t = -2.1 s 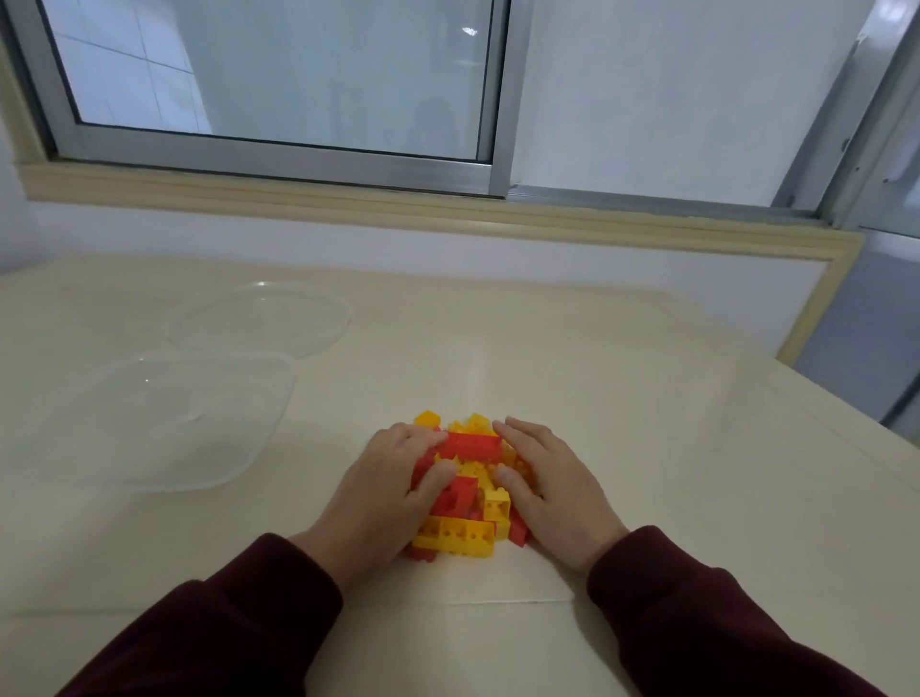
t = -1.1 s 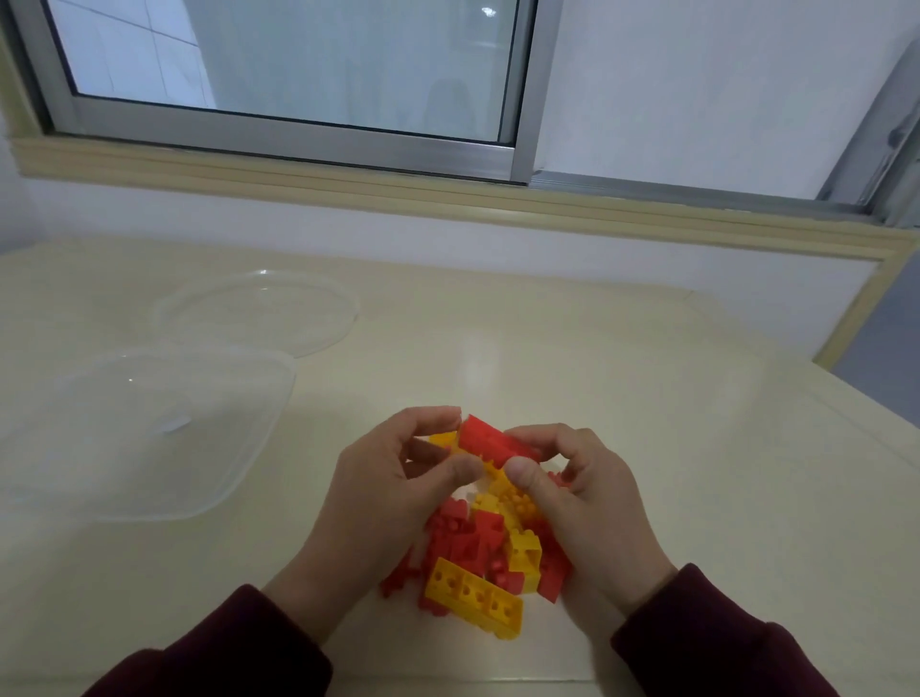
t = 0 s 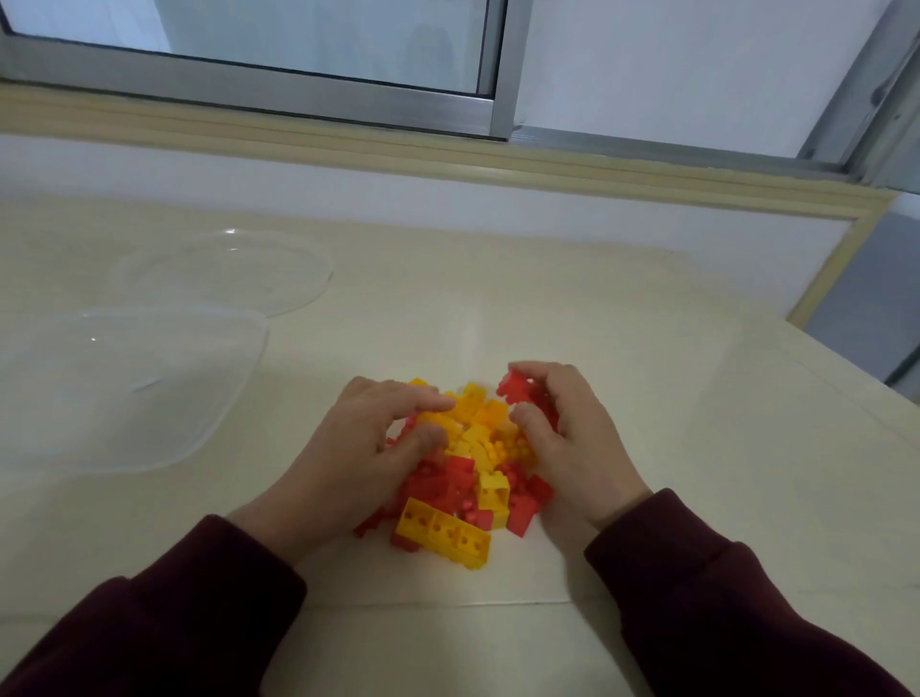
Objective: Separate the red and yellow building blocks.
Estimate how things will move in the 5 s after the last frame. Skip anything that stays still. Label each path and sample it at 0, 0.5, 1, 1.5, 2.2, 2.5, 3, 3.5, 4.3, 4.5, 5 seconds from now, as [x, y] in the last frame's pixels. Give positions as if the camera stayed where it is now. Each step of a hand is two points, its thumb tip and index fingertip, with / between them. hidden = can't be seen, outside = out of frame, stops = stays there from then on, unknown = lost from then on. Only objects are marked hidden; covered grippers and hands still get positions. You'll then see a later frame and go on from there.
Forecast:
bunch of red blocks with a long brick: [529, 394] [544, 471] [543, 413] [499, 418] [554, 394] [600, 410] [545, 497] [553, 500] [581, 471] [581, 473] [587, 465]
long yellow block: [443, 533] [442, 532] [403, 383] [406, 392] [429, 404] [435, 425] [428, 433] stops
small bunch of red blocks: [443, 483] [443, 483] [443, 483] [443, 483] [443, 483] [443, 483] [431, 493] [442, 498] [446, 530] [463, 523] [510, 475]
left hand: [449, 430]/[461, 402] [436, 553]/[452, 521] [382, 387]/[388, 413] [407, 400]/[426, 375] [425, 419]/[453, 391] [427, 429]/[435, 400] [447, 546]/[431, 488] [440, 514]/[429, 500] [481, 571]/[438, 504] [470, 552]/[440, 516] [512, 477]/[471, 476]
right hand: [515, 408]/[504, 371] [488, 487]/[489, 463] [499, 423]/[508, 405] [458, 423]/[454, 387] [498, 398]/[485, 374] [558, 429]/[550, 431] [491, 553]/[502, 486] [500, 531]/[516, 504] [520, 486]/[544, 477] [518, 487]/[544, 478] [533, 476]/[552, 469]

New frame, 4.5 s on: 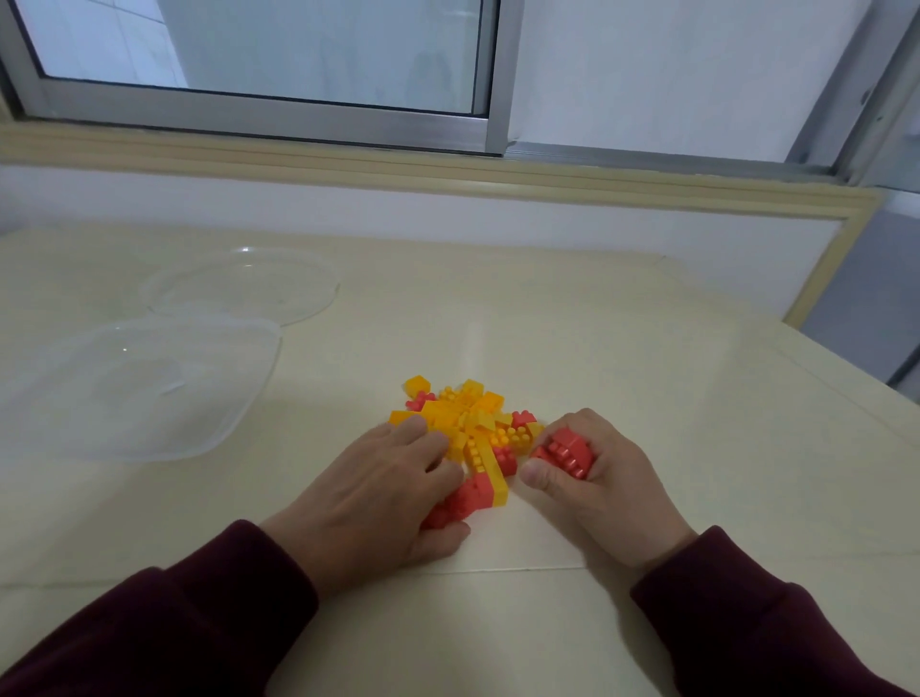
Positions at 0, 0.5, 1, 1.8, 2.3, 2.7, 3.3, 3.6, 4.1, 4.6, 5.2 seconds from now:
bunch of red blocks with a long brick: [566, 454] [571, 447] [646, 403] [652, 410] [668, 426] stops
small bunch of red blocks: [460, 500] [497, 454] [611, 396] [586, 404] [570, 410] stops
handful of red blocks: hidden hidden hidden hidden [497, 466] [497, 466] [497, 466] [490, 469] [495, 488] [487, 516] [494, 480]
left hand: [467, 527]/[440, 497] [502, 457]/[466, 459] [611, 389]/[581, 390] [618, 418]/[593, 382] [495, 374]/[505, 378] [481, 438]/[508, 416] [414, 456]/[437, 435] [440, 544]/[406, 504] [452, 509]/[421, 506] [452, 481]/[438, 474] [379, 479]/[373, 460]
right hand: [509, 468]/[532, 459] [522, 456]/[539, 451] [618, 399]/[633, 405] [625, 408]/[628, 378] [586, 407]/[566, 389] [521, 439]/[508, 396] [486, 435]/[485, 427] [485, 451]/[467, 433] [482, 492]/[477, 478] [461, 458]/[471, 493] [453, 479]/[491, 494]

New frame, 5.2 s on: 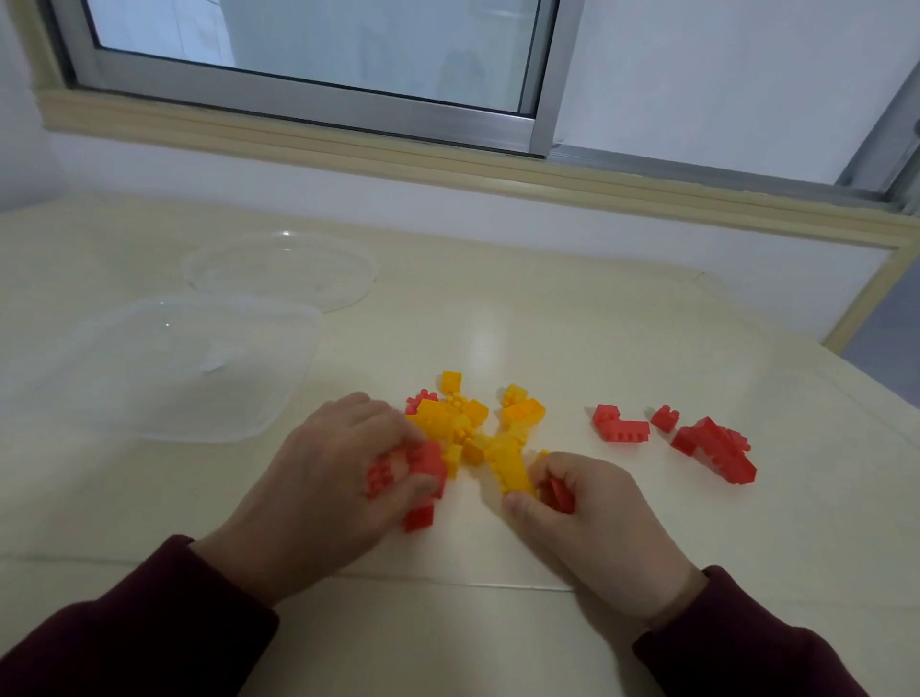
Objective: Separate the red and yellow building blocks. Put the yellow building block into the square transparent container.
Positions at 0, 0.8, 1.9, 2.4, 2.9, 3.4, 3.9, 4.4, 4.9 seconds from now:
handful of red blocks: [556, 494] [473, 493] [480, 500] [621, 429] [680, 402] [675, 424] stops
handful of red blocks: [382, 474] [382, 474] [387, 472] [550, 402] [647, 416] [623, 422] stops
handful of yellow blocks: hidden [563, 468] [563, 468] [563, 468] [563, 468] [563, 468] [563, 468] [524, 470] [527, 479]
left hand: [436, 483]/[428, 461] [375, 503]/[371, 420] [420, 495]/[397, 460] [557, 409]/[549, 403] [648, 393]/[633, 376] [607, 366]/[587, 358] [465, 429]/[460, 385] [476, 500]/[476, 466] [498, 505]/[499, 483]
right hand: [504, 487]/[542, 507] [438, 489]/[418, 460] [450, 519]/[453, 476] [583, 444]/[590, 426] [660, 394]/[656, 386] [647, 392]/[649, 401] [511, 483]/[516, 414] [478, 497]/[499, 435] [496, 503]/[502, 460]

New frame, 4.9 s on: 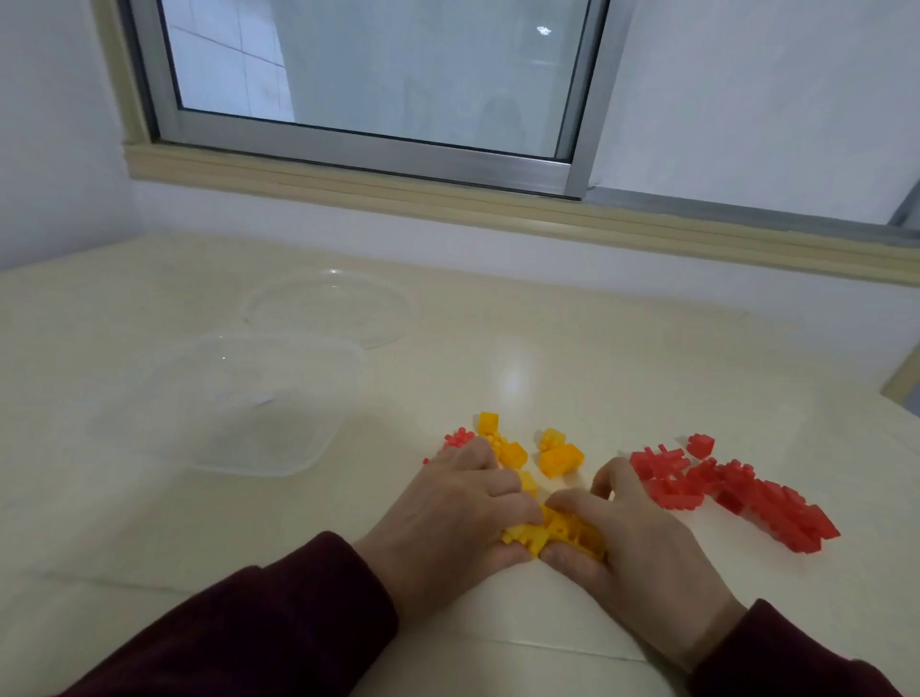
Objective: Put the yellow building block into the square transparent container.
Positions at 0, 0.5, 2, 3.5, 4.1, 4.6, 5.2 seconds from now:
long yellow block: [462, 479] [456, 487] [356, 476] [347, 471] stops
handful of yellow blocks: [566, 530] [574, 524] [372, 412] [378, 426] stops
handful of small yellow blocks: [558, 454] [558, 454] [558, 454] [558, 454] [589, 508] [582, 514] [406, 398]
left hand: [538, 557]/[539, 533] [482, 506]/[477, 476] [390, 494]/[384, 459] [535, 520]/[516, 427] [563, 570]/[542, 522] [574, 540]/[567, 476] [414, 428]/[414, 386]
right hand: [535, 555]/[540, 509] [542, 551]/[555, 520] [344, 406]/[351, 392] [542, 443]/[519, 410] [541, 524]/[551, 491] [553, 538]/[572, 515] [408, 388]/[430, 391]

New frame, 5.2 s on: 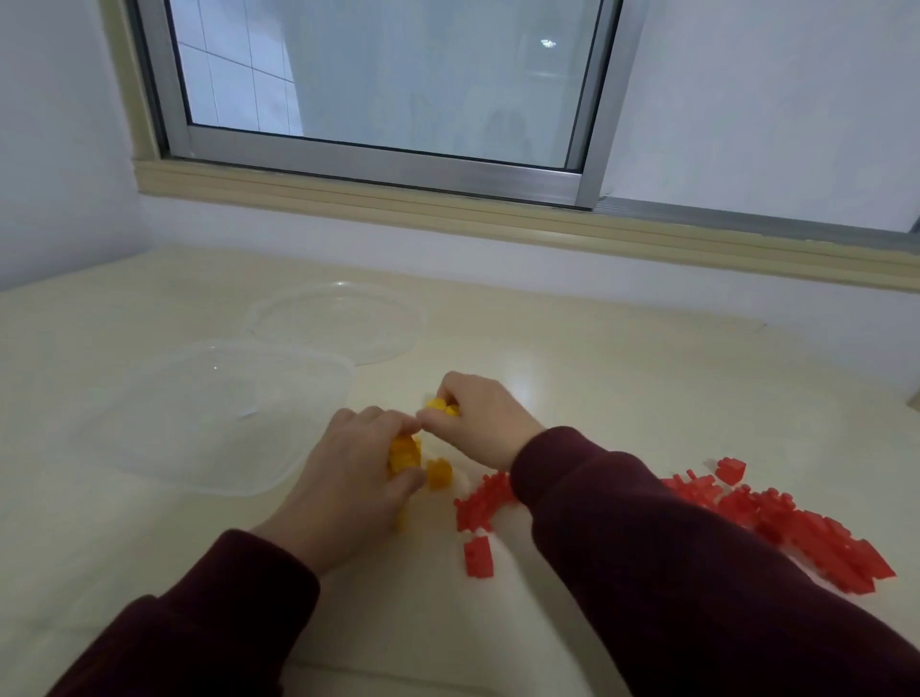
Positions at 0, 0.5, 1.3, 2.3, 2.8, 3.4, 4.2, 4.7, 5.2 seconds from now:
square transparent container: [216, 417] [216, 417] [216, 417] [216, 417] [216, 417] [216, 417] [216, 417] [216, 417] [235, 391]
round transparent container: [336, 322] [336, 322] [336, 322] [336, 322] [336, 322] [336, 322] [336, 322] [336, 322] [360, 317]
handful of small yellow blocks: [423, 431] [431, 454] hidden hidden hidden hidden hidden [439, 457] [439, 457]
few small yellow blocks: [534, 470] [534, 470] [537, 472] [490, 406] [464, 462] [493, 506] [472, 511] stops
few red blocks: [484, 506] [484, 506] [484, 506] [484, 506] [509, 530] [760, 478] [754, 531] stops
left hand: [428, 455]/[427, 409] [441, 471]/[428, 427] [547, 459]/[561, 426] [515, 414]/[506, 415] [485, 475]/[474, 455] [512, 516]/[503, 491] [463, 425]/[452, 388] [363, 386]/[330, 382] [350, 382]/[350, 383]
right hand: [421, 411]/[443, 414] [427, 397]/[444, 427] [526, 564]/[548, 576] [456, 581]/[453, 470] [491, 555]/[489, 533] [703, 505]/[711, 498] [473, 408]/[483, 408] [377, 357]/[374, 333] [395, 348]/[394, 349]

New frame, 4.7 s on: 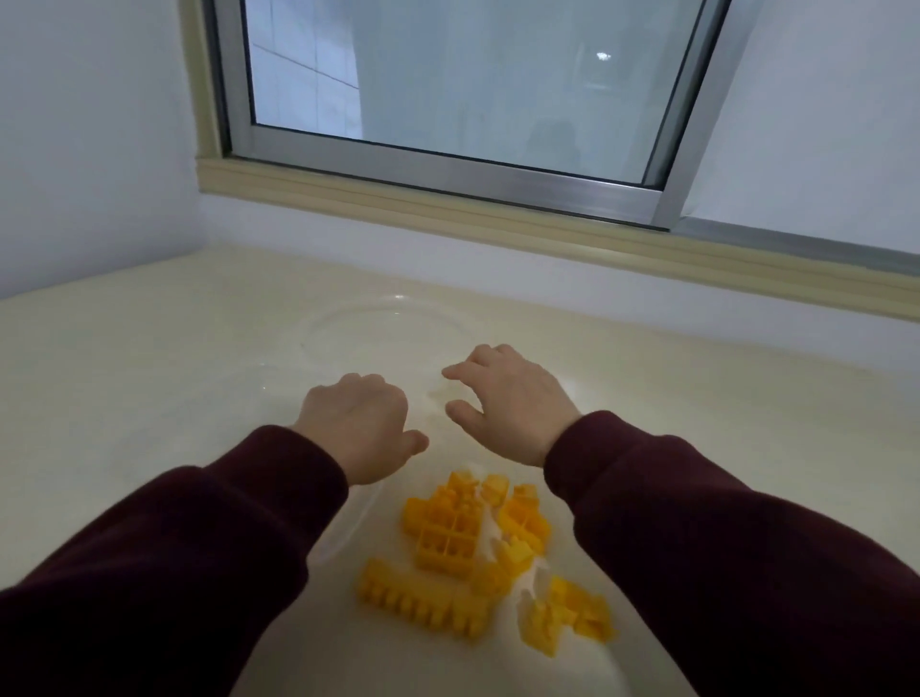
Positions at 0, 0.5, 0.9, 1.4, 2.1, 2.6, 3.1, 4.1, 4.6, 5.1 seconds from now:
square transparent container: [244, 424] [283, 415] [395, 391] [539, 402] [555, 413] [548, 423] stops
round transparent container: [392, 338] [420, 339] [558, 374] [730, 431] [766, 452] [762, 459] stops
long yellow block: [410, 595] [410, 595] [410, 595] [410, 595] [410, 595] [410, 595] [437, 612] [465, 622] [457, 592] [528, 381]
handful of small yellow blocks: [515, 529] [515, 529] [515, 529] [515, 529] [515, 529] [515, 529] [519, 555] [501, 591] [524, 590] [558, 375]
left hand: [429, 427]/[390, 416] [412, 419]/[410, 417] [474, 423]/[498, 419] [563, 445]/[612, 458] [582, 466]/[625, 470] [508, 456]/[529, 444] [485, 665]/[449, 539] [499, 676]/[462, 607] [507, 641]/[500, 517] [515, 377]/[522, 369]
right hand: [448, 394]/[443, 363] [460, 379]/[457, 378] [595, 400]/[585, 417] [768, 471]/[751, 481] [769, 495]/[766, 492] [628, 564]/[609, 500] [483, 648]/[494, 527] [481, 635]/[501, 583] [506, 635]/[517, 580] [555, 380]/[574, 375]

